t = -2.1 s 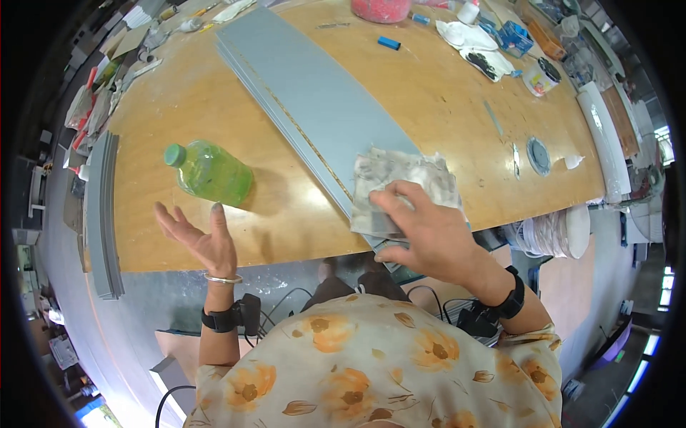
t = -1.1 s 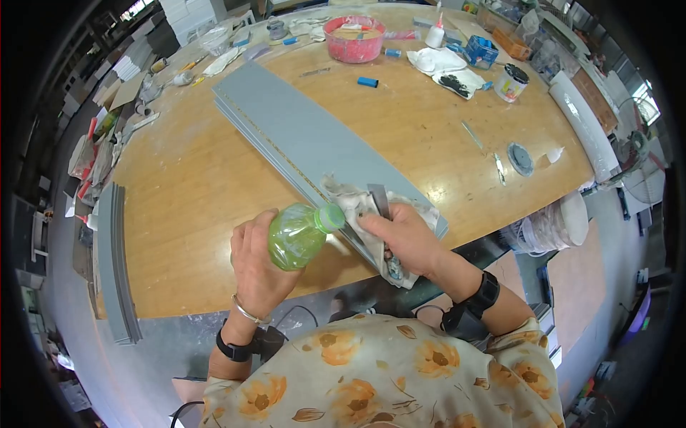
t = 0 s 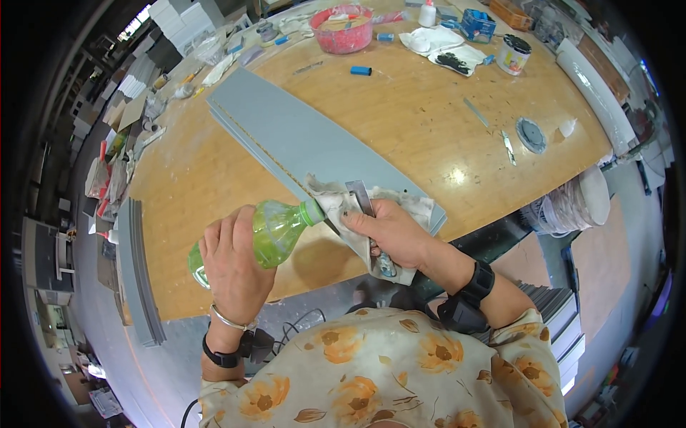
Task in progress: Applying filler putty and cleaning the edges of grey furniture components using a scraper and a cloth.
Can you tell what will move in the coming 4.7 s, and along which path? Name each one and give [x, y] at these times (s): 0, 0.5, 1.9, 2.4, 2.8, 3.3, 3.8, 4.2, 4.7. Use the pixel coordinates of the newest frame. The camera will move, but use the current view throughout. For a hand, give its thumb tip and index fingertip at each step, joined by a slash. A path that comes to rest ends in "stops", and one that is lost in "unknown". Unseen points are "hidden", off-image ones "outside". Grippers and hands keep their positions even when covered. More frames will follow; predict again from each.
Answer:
green plastic bottle: [264, 236] [276, 228] [236, 213] stops
stained white cloth: [367, 223] [373, 218] [428, 238] [503, 153] [426, 153] stops
metal scraper blade: [360, 198] [364, 204] hidden [576, 174] [448, 207] [450, 207] [438, 194] [453, 211] [447, 195]
stack of long grey panels: [305, 144] [305, 144] [305, 144] [305, 144] [325, 182] [322, 183] [315, 181] [311, 181] [317, 178]
left hand: [268, 245]/[252, 208] [280, 239]/[263, 203] [365, 253]/[365, 209] [355, 249]/[321, 198] [399, 297]/[350, 241] [384, 288]/[354, 251] [371, 273]/[336, 246] [382, 259]/[341, 231] [388, 256]/[335, 226]
right hand: [341, 216]/[341, 230] [348, 221]/[350, 234] [421, 283]/[393, 268] [555, 158]/[556, 130] [431, 226]/[423, 200] [439, 227]/[424, 203] [424, 211]/[415, 204] [451, 196]/[431, 209] [454, 198]/[434, 187]

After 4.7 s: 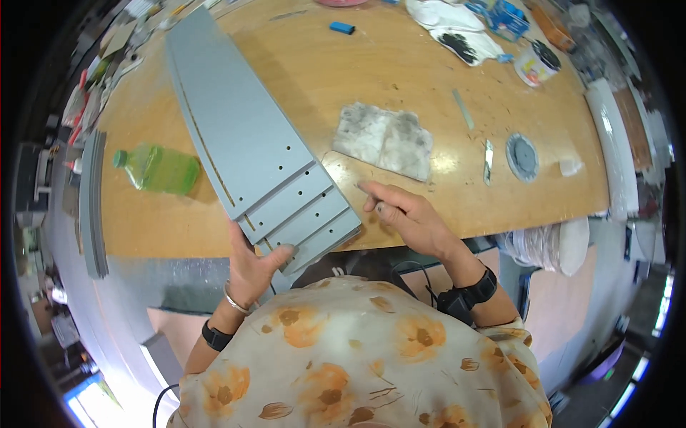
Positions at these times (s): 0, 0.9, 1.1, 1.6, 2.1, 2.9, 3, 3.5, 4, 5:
metal scraper blade: [375, 200] [356, 203] [364, 191] [355, 202] [354, 201] [348, 192] [349, 194] [365, 188] [365, 198] [352, 154]
stack of long grey panels: [252, 139] [252, 144] [252, 145] [259, 146] [256, 148] [260, 151] [259, 152] [254, 148] stops
left hand: [288, 250]/[244, 201] [271, 217]/[239, 204] [272, 216]/[240, 204] [277, 218]/[239, 205] [274, 217]/[241, 204] [275, 214]/[239, 203] [273, 216]/[238, 205] [272, 218]/[238, 205] [274, 220]/[237, 207] [268, 219]/[236, 209]
right hand: [380, 207]/[363, 185] [372, 218]/[349, 194] [378, 208]/[359, 183] [378, 212]/[355, 195] [381, 211]/[356, 193] [378, 205]/[356, 191] [384, 206]/[356, 192] [383, 206]/[359, 184] [391, 218]/[365, 198] [340, 185]/[343, 136]

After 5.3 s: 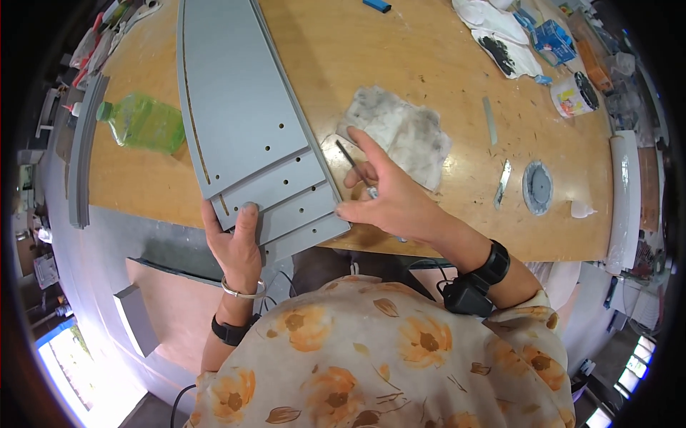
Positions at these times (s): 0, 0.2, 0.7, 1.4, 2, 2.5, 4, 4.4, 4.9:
stained white cloth: [400, 133] [400, 133] [400, 133] [400, 133] [375, 190] [355, 183] [378, 121] stops
metal scraper blade: [353, 164] [402, 168] [350, 190] [354, 118] [409, 158] [379, 204] [368, 204] [370, 187] [375, 185]
left hand: [249, 202]/[217, 180] [249, 200]/[219, 178] [251, 197]/[223, 176] [252, 197]/[221, 176] [257, 198]/[222, 175] [261, 198]/[222, 174] [294, 267]/[227, 204] [285, 237]/[230, 202] [283, 237]/[226, 201]
right hand: [338, 208]/[353, 136] [384, 201]/[388, 140] [365, 198]/[338, 166] [360, 131]/[363, 118] [380, 183]/[370, 185] [362, 199]/[345, 181] [354, 236]/[340, 186] [340, 216]/[336, 179] [372, 206]/[364, 170]

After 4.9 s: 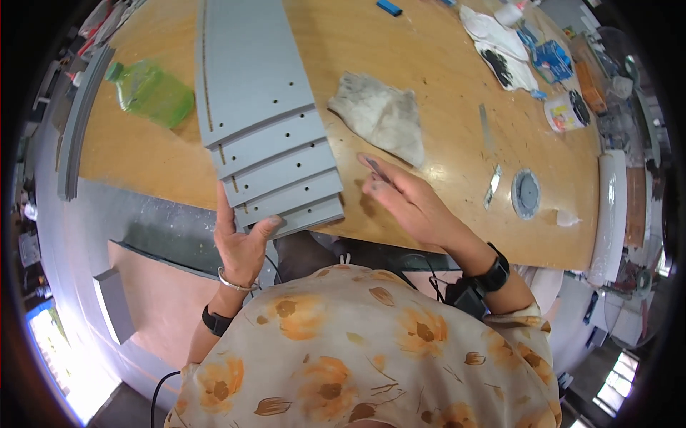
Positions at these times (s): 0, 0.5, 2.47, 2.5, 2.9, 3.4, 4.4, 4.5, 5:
metal scraper blade: [376, 170] [366, 168] [362, 185] [361, 185] [362, 177] [365, 186] [353, 191] [363, 194] [353, 181]
left hand: [278, 217]/[224, 177] [263, 202]/[222, 170] [242, 133]/[215, 111] [243, 133]/[214, 111] [247, 132]/[212, 111] stops
right hand: [372, 189]/[365, 157] [348, 182]/[344, 164] [373, 202]/[354, 174] [374, 204]/[354, 176] [381, 196]/[361, 169] [377, 205]/[360, 175] [379, 216]/[357, 194] [381, 209]/[360, 181] [375, 206]/[355, 175]

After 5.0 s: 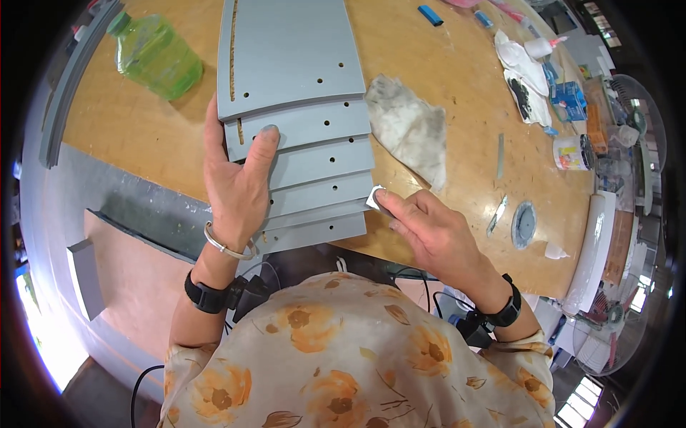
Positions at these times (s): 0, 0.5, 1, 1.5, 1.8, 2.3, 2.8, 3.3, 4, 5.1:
metal scraper blade: [377, 200] [383, 193] [376, 216] [372, 199] [371, 185] [396, 195] [380, 194] [374, 205] stops
right hand: [395, 228]/[382, 195] [401, 226]/[386, 192] [399, 244]/[383, 209] [392, 224]/[376, 195] [400, 218]/[377, 188] [408, 205]/[390, 184] [392, 223]/[379, 189] [403, 241]/[380, 207] [393, 235]/[377, 201] [393, 238]/[375, 211]

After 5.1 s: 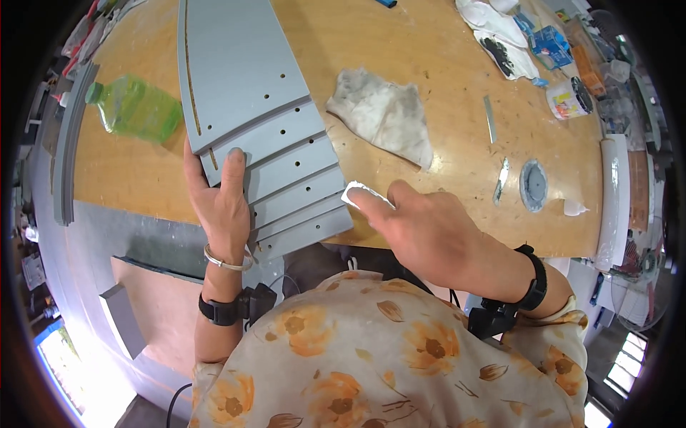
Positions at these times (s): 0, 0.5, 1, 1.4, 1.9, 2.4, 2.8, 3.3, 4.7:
metal scraper blade: [360, 196] [327, 182] [339, 198] [368, 184] [366, 180] [360, 198] [370, 188] [357, 190] [361, 194]
right hand: [383, 226]/[361, 203] [368, 180]/[323, 169] [374, 202]/[336, 182] [374, 192]/[377, 205] [373, 191]/[374, 200] [381, 214]/[356, 187] [389, 214]/[369, 184] [381, 222]/[356, 195] [379, 218]/[364, 183]

